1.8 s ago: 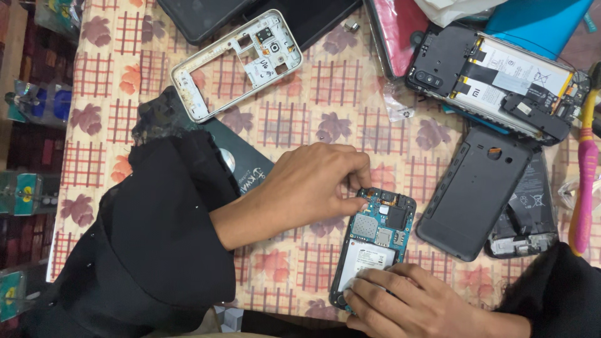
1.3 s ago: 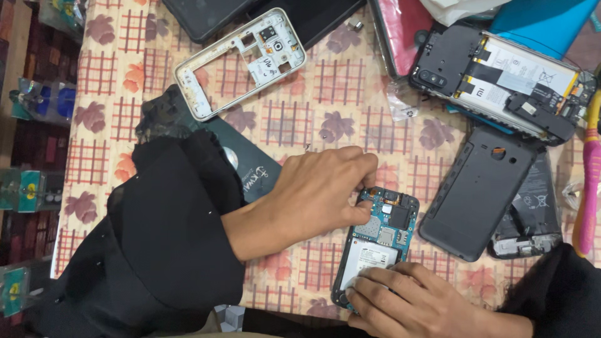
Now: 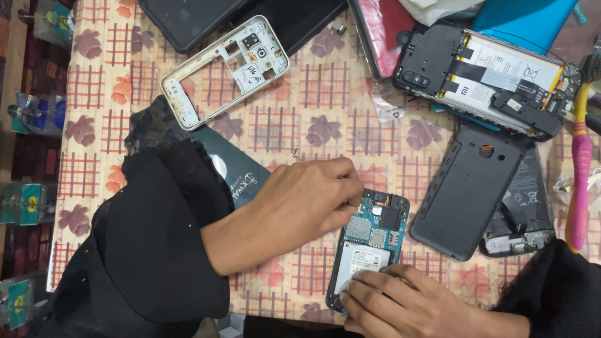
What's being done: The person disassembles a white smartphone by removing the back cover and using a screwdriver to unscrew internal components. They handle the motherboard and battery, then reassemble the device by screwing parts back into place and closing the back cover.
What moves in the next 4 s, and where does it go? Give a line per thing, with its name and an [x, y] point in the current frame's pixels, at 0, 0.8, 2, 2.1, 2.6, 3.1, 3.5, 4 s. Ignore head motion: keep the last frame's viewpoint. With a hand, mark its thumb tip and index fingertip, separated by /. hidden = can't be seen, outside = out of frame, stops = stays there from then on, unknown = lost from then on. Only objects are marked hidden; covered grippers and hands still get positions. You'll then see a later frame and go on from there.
opened smartphone body with blue motherboard: [368, 252] [370, 254] [370, 254] [371, 256] [370, 254] [370, 255] [376, 249] [377, 238]
left hand: [352, 213]/[352, 200] [351, 214]/[346, 205] [342, 204]/[356, 198] [328, 204]/[363, 192] [354, 198]/[361, 187] [355, 217]/[358, 193] [351, 204]/[352, 190] [361, 213]/[375, 183]
right hand: [350, 316]/[349, 297] [350, 316]/[349, 298] [352, 318]/[349, 294] [354, 320]/[350, 296] [355, 318]/[352, 296] [353, 316]/[350, 297] [373, 306]/[370, 294] [382, 302]/[365, 293]

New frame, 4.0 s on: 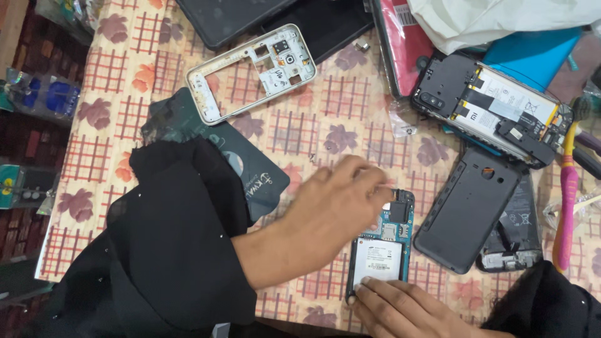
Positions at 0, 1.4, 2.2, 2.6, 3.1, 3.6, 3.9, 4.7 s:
white phone midframe: [251, 74] [251, 74] [251, 74] [273, 77] [411, 114] [408, 244] [390, 246] [387, 252]
black phone back cover: [468, 208] [548, 224] [510, 199] [498, 235] [490, 234] stops
left hand: [370, 221]/[387, 193] [368, 223]/[402, 157] [377, 246]/[411, 169] [276, 118]/[261, 35] [344, 185]/[356, 78] [378, 205]/[384, 158] [363, 225]/[372, 193] [338, 230]/[367, 189]
right hand: [376, 312]/[362, 301] [541, 241]/[567, 190] [525, 229]/[529, 187] [513, 214]/[522, 191] [506, 222]/[553, 158] [432, 241]/[432, 172] [405, 246]/[413, 194] [404, 268]/[406, 209]

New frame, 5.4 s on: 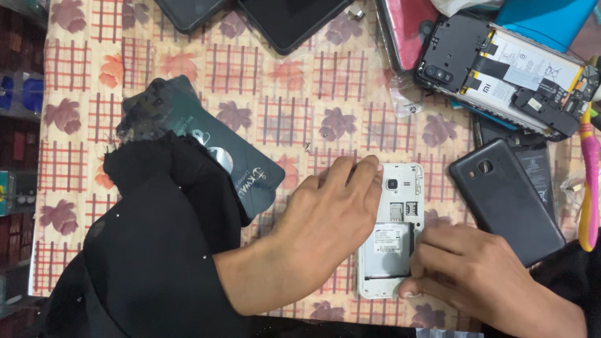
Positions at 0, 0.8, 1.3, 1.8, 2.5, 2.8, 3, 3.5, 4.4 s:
opened smartphone body with blue motherboard: [390, 233] [402, 241] [393, 266] [391, 269] [413, 268] [414, 269] [443, 247] [422, 259] [466, 200]
white phone midframe: [391, 229] [404, 235] [393, 260] [391, 263] [412, 262] [413, 263] [445, 240] [422, 253] [469, 192]
left hand: [351, 210]/[364, 177] [383, 229]/[393, 163] [386, 246]/[378, 188] [392, 230]/[381, 188] [414, 239]/[404, 210] [419, 243]/[410, 215] [421, 256]/[414, 226] [411, 256]/[395, 241] [399, 246]/[387, 245]
right hand: [411, 291]/[428, 272] [403, 297]/[394, 270] [419, 321]/[395, 301] [420, 313]/[393, 300] [430, 255]/[422, 249] [430, 257]/[419, 246] [456, 238]/[446, 215] [436, 259]/[424, 233] [443, 242]/[450, 203]

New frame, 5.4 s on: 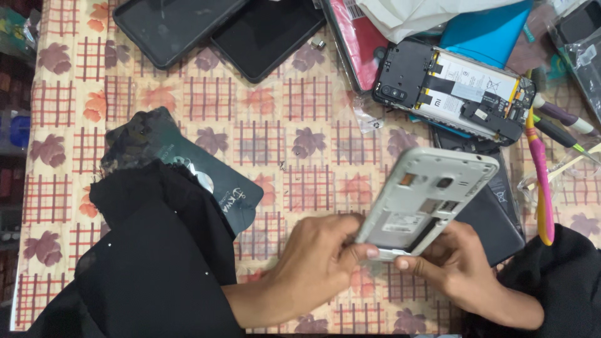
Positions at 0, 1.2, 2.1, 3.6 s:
opened smartphone body with blue motherboard: [423, 210] [388, 242] [382, 304] [365, 235]
white phone midframe: [427, 205] [389, 237] [383, 300] [364, 234]
left hand: [373, 248]/[365, 240] [371, 225]/[375, 211] [383, 260]/[373, 255] [259, 147]/[268, 142]
right hand: [407, 261]/[405, 234] [411, 250]/[393, 228] [408, 261]/[400, 255] [547, 146]/[557, 136]

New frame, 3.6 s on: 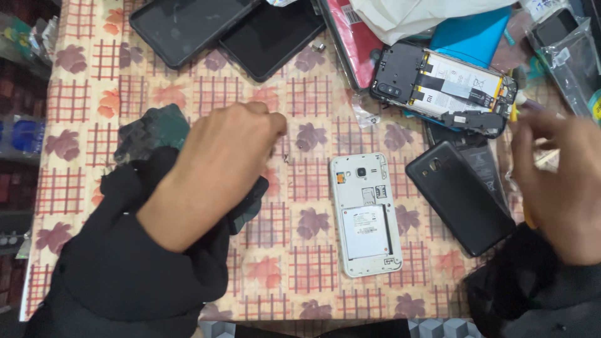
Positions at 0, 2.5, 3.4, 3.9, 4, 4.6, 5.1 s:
green and black screwdriver: hidden hidden [456, 206] [471, 233] [472, 232] [463, 241] [462, 261]
left hand: [260, 139]/[269, 134] [364, 243]/[367, 236] [354, 243]/[358, 234] [369, 238]/[369, 210] [367, 237]/[369, 210] [368, 238]/[368, 215] [368, 245]/[379, 201]
right hand: [518, 137]/[525, 127] [563, 142]/[593, 119] [425, 222]/[550, 194] [432, 238]/[540, 227] [432, 237]/[541, 225] [430, 247]/[434, 231] [432, 268]/[431, 262]

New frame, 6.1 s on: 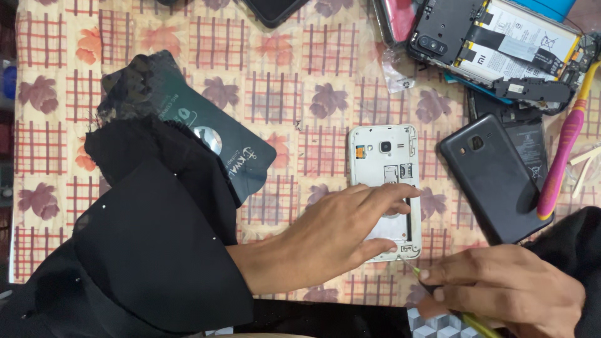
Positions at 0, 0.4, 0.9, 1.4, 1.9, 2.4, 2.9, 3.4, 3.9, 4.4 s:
green and black screwdriver: [470, 317] [458, 319] [465, 310] [456, 326] [460, 315] [469, 317] [470, 307] [517, 297] [493, 302] [486, 322]
left hand: [392, 251]/[411, 191] [390, 249]/[412, 190] [390, 250]/[409, 192] [393, 218]/[422, 179] [274, 120]/[294, 110] [272, 115]/[277, 116] [348, 164]/[367, 162] [384, 252]/[427, 228] [384, 255]/[426, 230] [380, 255]/[425, 233]
right hand: [448, 317]/[438, 284] [432, 315]/[440, 279] [440, 310]/[431, 272] [456, 325]/[436, 300] [453, 304]/[440, 277] [445, 312]/[435, 291] [429, 302]/[438, 275] [479, 301]/[478, 271] [439, 292]/[455, 266] [447, 305]/[443, 286]

